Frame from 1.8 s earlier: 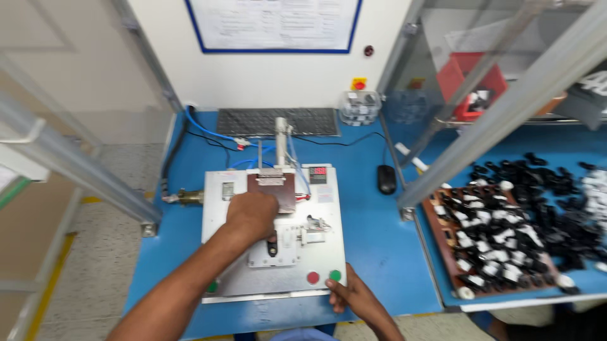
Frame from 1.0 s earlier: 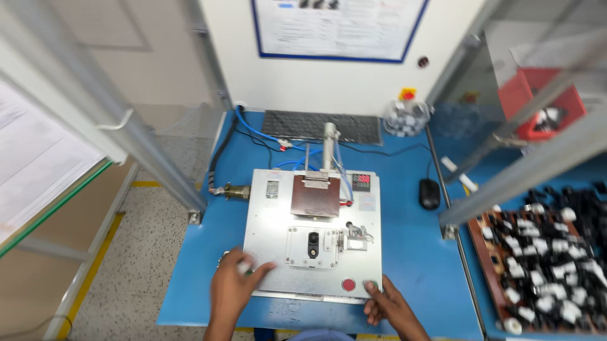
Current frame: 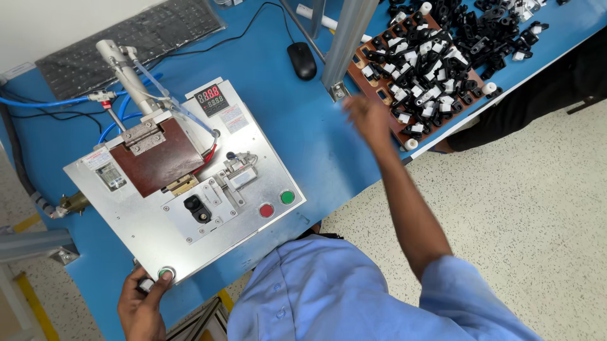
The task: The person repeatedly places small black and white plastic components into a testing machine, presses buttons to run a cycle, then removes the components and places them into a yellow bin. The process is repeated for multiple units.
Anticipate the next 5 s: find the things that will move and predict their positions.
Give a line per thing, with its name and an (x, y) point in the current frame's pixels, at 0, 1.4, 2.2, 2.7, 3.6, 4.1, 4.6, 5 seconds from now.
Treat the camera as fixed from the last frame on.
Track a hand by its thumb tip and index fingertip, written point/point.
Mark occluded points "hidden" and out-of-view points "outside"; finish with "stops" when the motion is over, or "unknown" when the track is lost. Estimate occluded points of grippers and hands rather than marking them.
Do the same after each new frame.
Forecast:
black and white plastic component: (146, 284) (106, 294) hidden hidden outside outside hidden hidden
black and white plastic component: (197, 209) (139, 248) (175, 281) (193, 298) (128, 318) outside hidden hidden
black and white plastic component: hidden (199, 208) (204, 207) (199, 213) (199, 208) (224, 181) (202, 213) (193, 212)
left hand: (166, 274)/(153, 267) (121, 261)/(98, 258) (275, 245)/(268, 215) (189, 307)/(161, 287) outside outside outside (177, 263)/(165, 258)
right hand: (345, 101)/(342, 101) (193, 211)/(193, 191) (210, 201)/(197, 190) (199, 212)/(207, 192) (201, 206)/(212, 189) (226, 180)/(244, 167) (206, 211)/(217, 195) (240, 201)/(236, 186)

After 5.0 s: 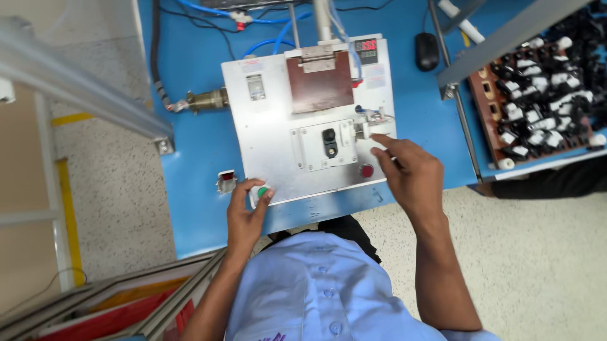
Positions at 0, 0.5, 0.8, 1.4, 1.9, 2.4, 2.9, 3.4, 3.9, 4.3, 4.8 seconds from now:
black and white plastic component: hidden hidden hidden hidden (537, 97) (569, 98) (407, 157) (393, 172) (388, 169) (412, 167) (371, 140)
left hand: (270, 190)/(260, 182) (252, 193)/(249, 184) (244, 197)/(242, 186) (315, 146)/(306, 135) (248, 128)/(222, 111) (296, 139)/(275, 114) (308, 156)/(302, 148) unknown
right hand: (374, 154)/(377, 139) (382, 167)/(371, 162) (378, 169)/(369, 166) (510, 115)/(508, 111) (522, 105)/(534, 103) (560, 86)/(557, 78) (406, 151)/(400, 145) (379, 177)/(382, 165) (375, 175)/(380, 161) (412, 166)/(413, 152) (374, 144)/(372, 126)

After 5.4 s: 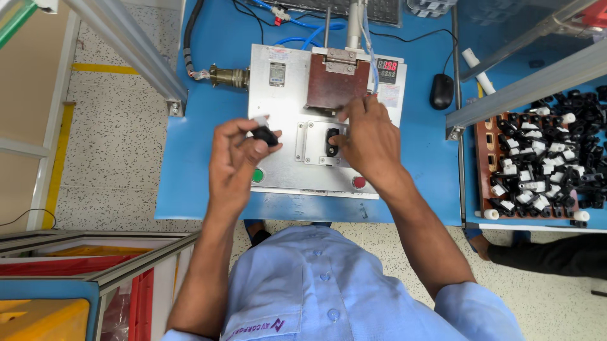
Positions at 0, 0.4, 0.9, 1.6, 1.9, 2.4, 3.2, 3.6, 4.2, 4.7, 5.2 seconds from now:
black and white plastic component: (264, 133) (293, 163) (274, 161) (237, 174) (235, 171) (315, 145) hidden hidden (228, 174) (226, 175) (237, 165)
black and white plastic component: hidden hidden hidden hidden hidden hidden (480, 177) (418, 188) (401, 183) (388, 180) (440, 182)
left hand: (264, 143)/(256, 123) (295, 179)/(288, 162) (257, 166)/(266, 147) (260, 171)/(254, 150) (255, 170)/(247, 153) (335, 139)/(328, 131) (314, 140)/(286, 121) (326, 141)/(301, 125) (259, 164)/(235, 169) (250, 178)/(238, 169) (259, 165)/(250, 154)
right hand: (339, 136)/(343, 123) (339, 143)/(348, 140) (355, 170)/(340, 152) (381, 178)/(372, 174) (381, 178)/(373, 171) (497, 169)/(515, 165) (496, 188)/(497, 176) (444, 186)/(431, 181) (389, 181)/(386, 177) (377, 184)/(382, 173) (441, 185)/(447, 169)

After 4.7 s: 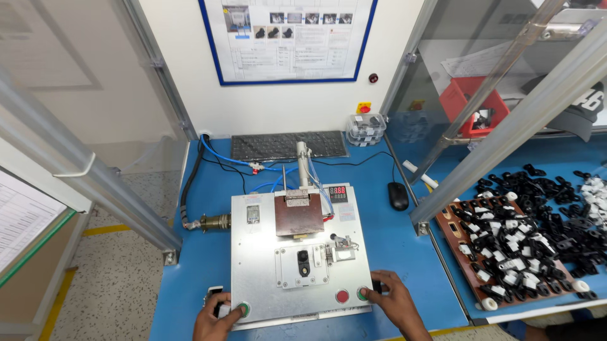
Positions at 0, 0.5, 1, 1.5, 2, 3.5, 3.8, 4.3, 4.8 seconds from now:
black and white plastic component: (221, 310) (225, 297) (221, 292) (217, 286) (258, 324) hidden hidden hidden hidden
black and white plastic component: (303, 263) (303, 263) (308, 265) (243, 273) (277, 304) hidden hidden hidden hidden
black and white plastic component: (377, 286) (416, 279) (333, 256) (313, 267) (312, 264) (302, 274) stops
left hand: (245, 308)/(233, 301) (245, 293)/(238, 284) (316, 264)/(305, 252) (238, 275)/(231, 263) (287, 316)/(268, 306) outside (252, 307)/(237, 285) (252, 319)/(243, 292) (309, 283)/(299, 270)
right hand: (363, 292)/(367, 280) (415, 282)/(415, 265) (338, 257)/(332, 244) (311, 266)/(322, 251) (312, 265)/(325, 261) (366, 296)/(373, 279) (370, 297)/(365, 294) (375, 301)/(366, 293) (458, 267)/(469, 263)

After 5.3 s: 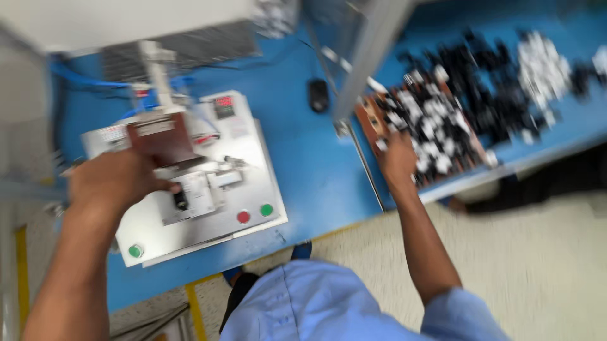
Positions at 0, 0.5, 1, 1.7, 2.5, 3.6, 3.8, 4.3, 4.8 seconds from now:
black and white plastic component: (179, 197) (179, 197) (179, 197) (179, 197) (179, 197) (130, 236) (131, 230) (129, 245) (148, 262)
black and white plastic component: (383, 144) (340, 164) (299, 198) (287, 202) (267, 193) (182, 200) (176, 200) stops
left hand: (180, 195)/(160, 178) (178, 199)/(155, 181) (141, 238)/(127, 227) (153, 252)/(146, 238) (157, 217)/(144, 199) (108, 256)/(86, 243) (112, 251)/(72, 237) (77, 254)/(96, 231) (153, 253)/(148, 246)
right hand: (380, 149)/(384, 137) (336, 166)/(342, 151) (296, 195)/(294, 187) (270, 209)/(279, 193) (268, 196)/(267, 179) (188, 199)/(196, 191) (181, 200)/(188, 193) (218, 206)/(202, 197) (271, 209)/(272, 207)

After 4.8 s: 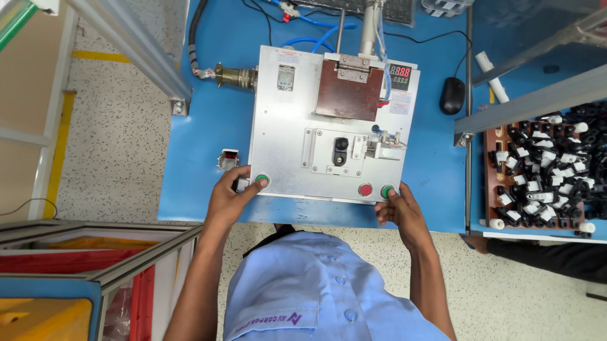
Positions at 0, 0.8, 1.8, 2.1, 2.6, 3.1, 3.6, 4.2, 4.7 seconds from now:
black and white plastic component: (242, 184) (231, 175) hidden hidden hidden (241, 183) (236, 181) (237, 168) (237, 152)
black and white plastic component: (340, 152) (340, 152) (340, 152) (340, 152) (340, 152) (340, 152) (340, 152) (340, 152) (267, 136)
black and white plastic component: hidden hidden hidden (440, 169) (412, 191) (405, 191) (407, 193) (391, 167) (338, 158)
left hand: (266, 182)/(255, 171) (261, 178)/(248, 163) (336, 139)/(334, 117) (335, 148)/(336, 118) (303, 163)/(288, 153) (264, 184)/(254, 168) (261, 187)/(252, 169) (333, 165)/(323, 143) (264, 143)/(250, 125)
right hand: (390, 191)/(384, 187) (398, 189)/(393, 183) (488, 151)/(496, 150) (456, 169)/(449, 165) (417, 183)/(410, 179) (389, 194)/(393, 181) (386, 196)/(394, 179) (399, 172)/(399, 153) (339, 158)/(343, 140)

